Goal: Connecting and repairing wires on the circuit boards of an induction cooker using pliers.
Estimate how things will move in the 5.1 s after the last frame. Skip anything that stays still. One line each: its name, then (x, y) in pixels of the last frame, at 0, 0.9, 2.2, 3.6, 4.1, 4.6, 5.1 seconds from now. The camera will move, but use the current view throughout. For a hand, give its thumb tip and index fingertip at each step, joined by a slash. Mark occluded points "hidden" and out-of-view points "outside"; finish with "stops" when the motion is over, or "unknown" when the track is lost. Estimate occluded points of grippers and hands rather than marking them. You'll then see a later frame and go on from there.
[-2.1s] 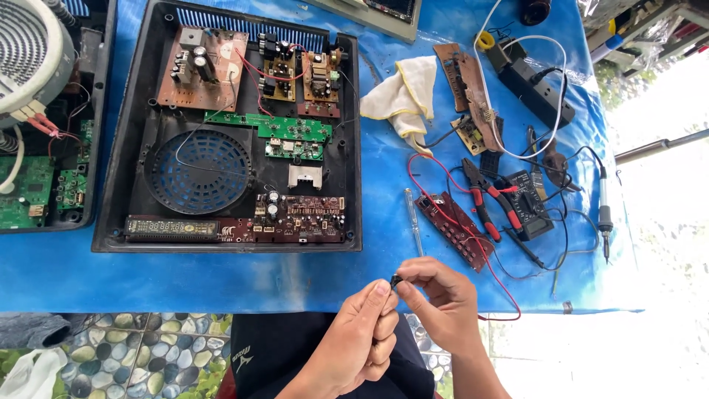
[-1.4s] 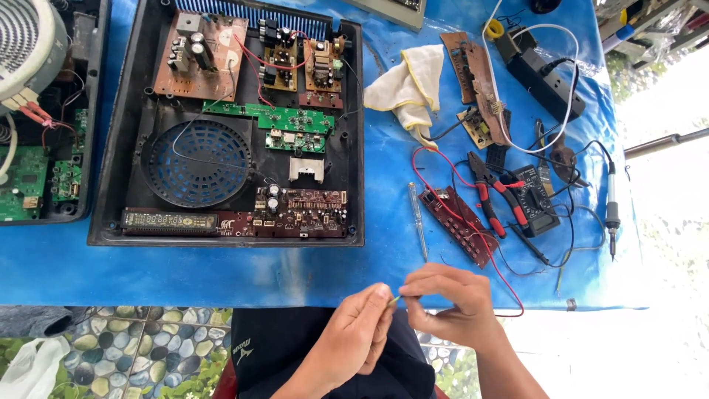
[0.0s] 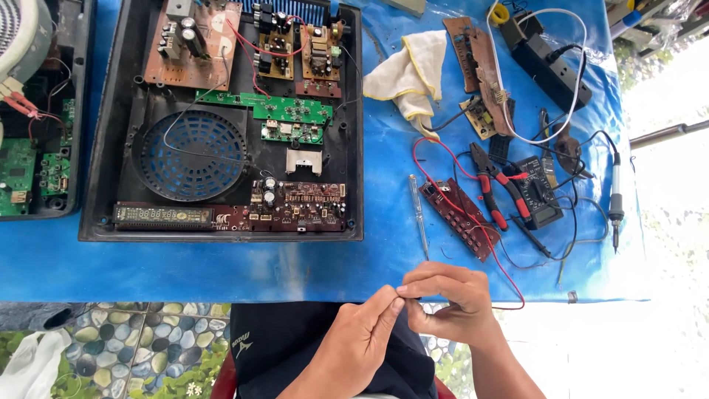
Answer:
left hand: (398, 305)/(383, 328) (399, 304)/(394, 311) (396, 309)/(396, 313) (392, 305)/(380, 334) (388, 310)/(394, 293) (391, 317)/(394, 317) (397, 316)/(392, 341)
right hand: (402, 294)/(400, 293) (409, 282)/(407, 279) (406, 292)/(401, 290) (394, 300)/(395, 289) (398, 294)/(398, 285) (398, 297)/(402, 290) (405, 308)/(406, 303)

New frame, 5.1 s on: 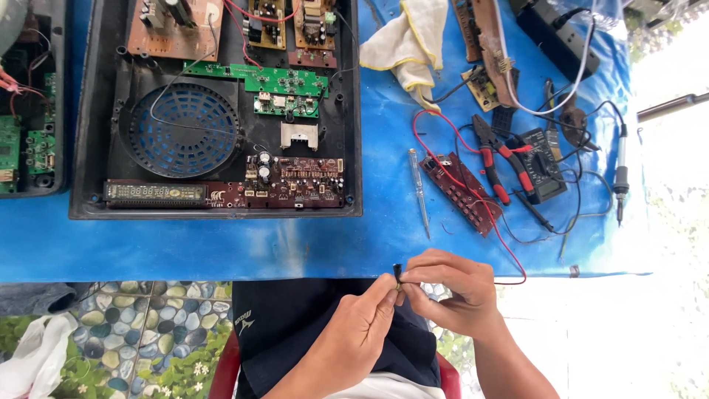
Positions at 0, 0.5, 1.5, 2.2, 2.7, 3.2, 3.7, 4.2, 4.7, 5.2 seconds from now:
short thin green wire: (399, 285) (412, 347) outside outside outside (399, 354) (379, 309) (376, 296) (372, 305) (361, 315)
clear tester screwdriver: (419, 191) (419, 191) (419, 191) (419, 191) (419, 191) (419, 191) (419, 191) (419, 191) (419, 191) (415, 206)
left hand: (396, 293)/(391, 317) (405, 356)/(405, 374) outside outside outside (403, 370)/(395, 362) (378, 319)/(369, 320) (374, 306)/(366, 313) (372, 315)/(362, 324) (360, 328)/(358, 341)
right hand: (404, 284)/(405, 279) (418, 352)/(419, 351) outside (465, 391)/outside outside (419, 355)/(404, 345) (421, 204)/(445, 172) (444, 200)/(452, 175) (450, 203)/(459, 181) (423, 234)/(426, 220)

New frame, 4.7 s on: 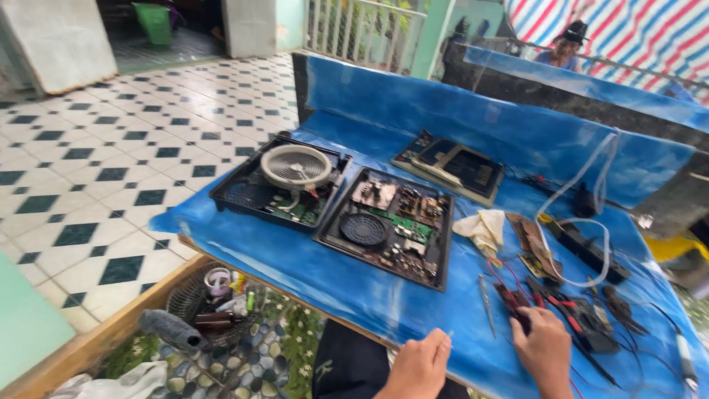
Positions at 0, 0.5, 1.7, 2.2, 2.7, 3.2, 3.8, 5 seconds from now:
short thin green wire: (450, 335) (442, 335) (451, 337) (449, 333) (455, 327) (456, 328) (457, 328) (467, 350)
red and black pliers: (551, 303) (551, 303) (551, 303) (557, 297) (562, 320) (477, 352) (479, 359) (482, 370)
left hand: (449, 339)/(439, 355) (440, 341)/(436, 361) (449, 342)/(447, 361) (446, 339)/(446, 356) (451, 333)/(452, 351) (458, 334)/(453, 351) (455, 336)/(445, 357) (460, 354)/(449, 366)
right hand: (513, 322)/(520, 310) (490, 324)/(493, 319) (541, 324)/(570, 311) (555, 303)/(557, 317) (560, 337)/(533, 315) (472, 368)/(458, 358) (471, 376)/(478, 396) (475, 387)/(451, 385)

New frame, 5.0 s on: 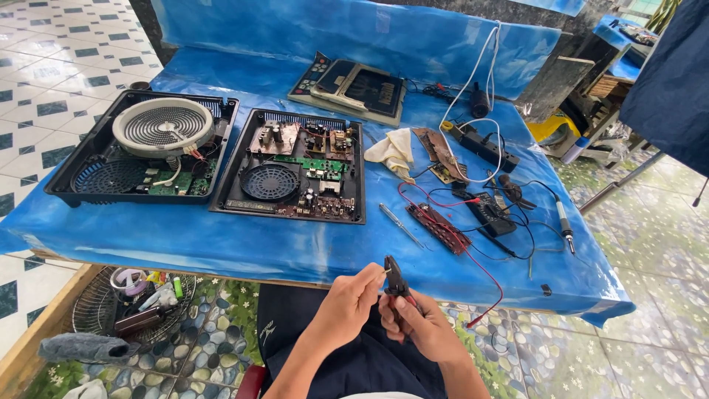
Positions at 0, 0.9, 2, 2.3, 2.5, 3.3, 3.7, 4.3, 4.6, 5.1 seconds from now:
short thin green wire: (385, 272) (379, 266) (377, 282) (374, 278) (373, 276) (378, 285) (383, 286) (381, 289) (381, 290) hidden
left hand: (380, 278)/(373, 291) (373, 267)/(372, 277) (382, 282)/(378, 302) (379, 278)/(373, 302) (376, 278)/(367, 302) (381, 282)/(382, 292) (384, 284)/(386, 291) (385, 288)/(378, 306) (382, 291)/(376, 306) (387, 293)/(373, 316)
right hand: (399, 301)/(380, 306) (390, 294)/(375, 298) (391, 303)/(382, 281) (393, 304)/(386, 275) (391, 304)/(389, 268) (388, 300)/(389, 269) (394, 299)/(397, 271) (388, 301)/(380, 288) (393, 304)/(383, 296) (393, 303)/(390, 280)

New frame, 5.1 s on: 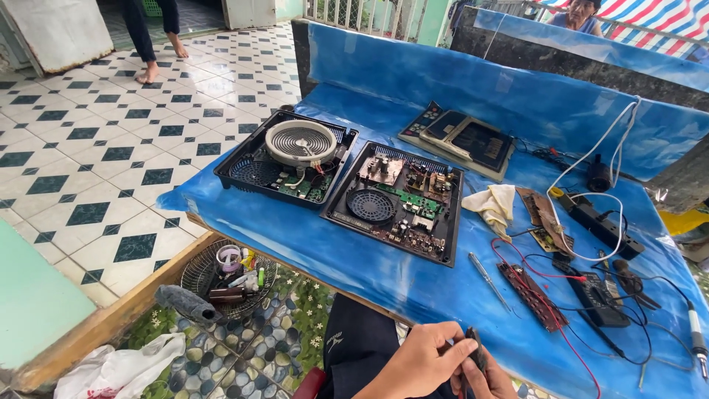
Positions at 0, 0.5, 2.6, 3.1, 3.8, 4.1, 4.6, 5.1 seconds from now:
red and black pliers: (475, 352) (483, 350) (522, 326) (519, 285) (523, 292) stops
left hand: (474, 341)/(455, 359) (494, 349)/(455, 370) (497, 362)/(479, 388) (457, 311)/(459, 339) (459, 318)/(458, 346) stops
right hand: (466, 359)/(466, 334) (481, 366)/(477, 340) (541, 321)/(524, 325) (508, 285)/(514, 282) (478, 317)/(468, 311) (479, 319)/(470, 314) (480, 319)/(474, 318) (482, 319)/(473, 312)

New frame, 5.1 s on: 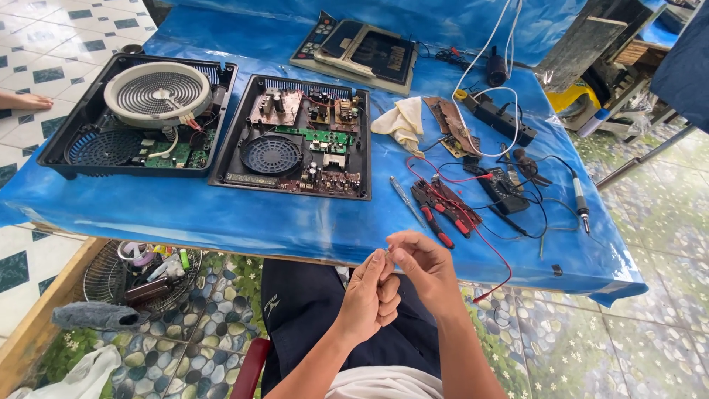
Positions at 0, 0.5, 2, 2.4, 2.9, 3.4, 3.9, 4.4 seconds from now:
short thin green wire: (389, 249) (396, 247) (393, 263) (387, 259) (388, 254) (383, 256) (375, 252) (372, 247)
left hand: (378, 251)/(380, 280) (381, 250)/(382, 279) (390, 273)/(383, 289) (384, 266)/(392, 256) (384, 264)/(386, 275) (384, 268)/(384, 255) (370, 256)/(371, 275) (367, 253)/(371, 267)
right hand: (397, 250)/(387, 245) (415, 237)/(408, 236) (400, 256)/(392, 257) (391, 255)/(381, 257) (394, 254)/(386, 254) (389, 256)/(383, 255) (397, 250)/(386, 246) (425, 217)/(444, 201)

